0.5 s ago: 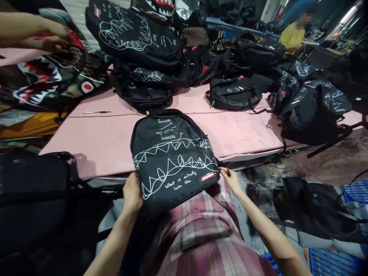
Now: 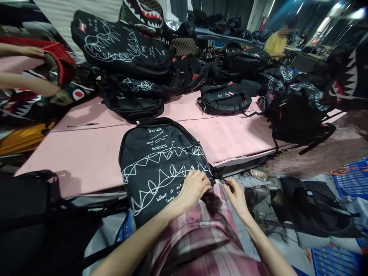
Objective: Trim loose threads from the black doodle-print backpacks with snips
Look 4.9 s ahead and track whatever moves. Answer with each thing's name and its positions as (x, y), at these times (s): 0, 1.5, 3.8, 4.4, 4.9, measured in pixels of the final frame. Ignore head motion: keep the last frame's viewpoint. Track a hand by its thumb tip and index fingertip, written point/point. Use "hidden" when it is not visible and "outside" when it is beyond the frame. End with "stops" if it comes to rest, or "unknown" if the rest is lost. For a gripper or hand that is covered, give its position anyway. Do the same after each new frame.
black doodle-print backpack: (164, 169) (175, 183) (169, 162) stops
brown checkered backpack with black back panel: hidden (174, 86) (170, 92) (165, 95) (170, 93)
small black thread snips: (226, 183) (233, 164) (231, 153) (184, 119) hidden
left hand: (210, 185)/(208, 185) (207, 239)/(209, 227) (137, 109)/(135, 115) (156, 106)/(153, 108) (131, 86)/(124, 86)
right hand: (225, 186)/(223, 181) (228, 164)/(225, 163) (225, 154)/(223, 154) (184, 116)/(182, 117) (188, 123)/(182, 118)

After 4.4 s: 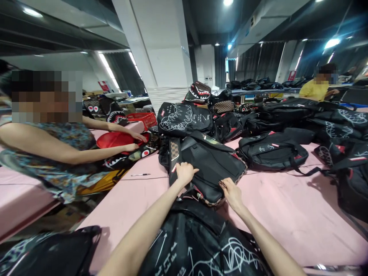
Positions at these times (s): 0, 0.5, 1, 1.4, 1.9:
left hand: (196, 168)/(193, 169) (179, 154)/(174, 157) unknown
right hand: (222, 184)/(219, 183) (225, 190)/(220, 184) (225, 189)/(220, 185) (221, 187)/(220, 181) (194, 167)/(194, 165)

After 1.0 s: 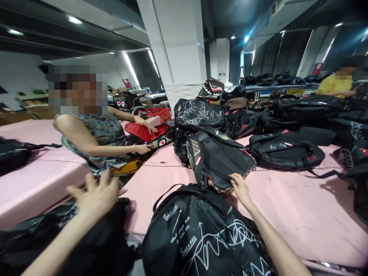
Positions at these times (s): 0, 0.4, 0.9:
right hand: (233, 181)/(229, 177) (230, 178)/(230, 173) (206, 158)/(206, 157)

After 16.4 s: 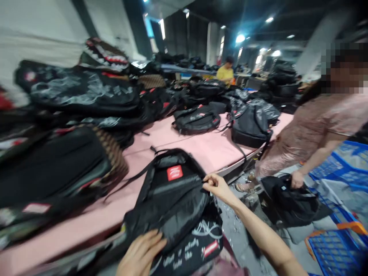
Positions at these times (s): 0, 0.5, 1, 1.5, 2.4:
left hand: (150, 253)/(167, 241) (130, 275)/(150, 253) (121, 232)/(135, 220) (174, 203)/(176, 200) (154, 213)/(159, 203)
right hand: (204, 183)/(205, 180) (205, 202)/(208, 198) (205, 212)/(207, 209) (213, 206)/(213, 210) (185, 186)/(187, 185)

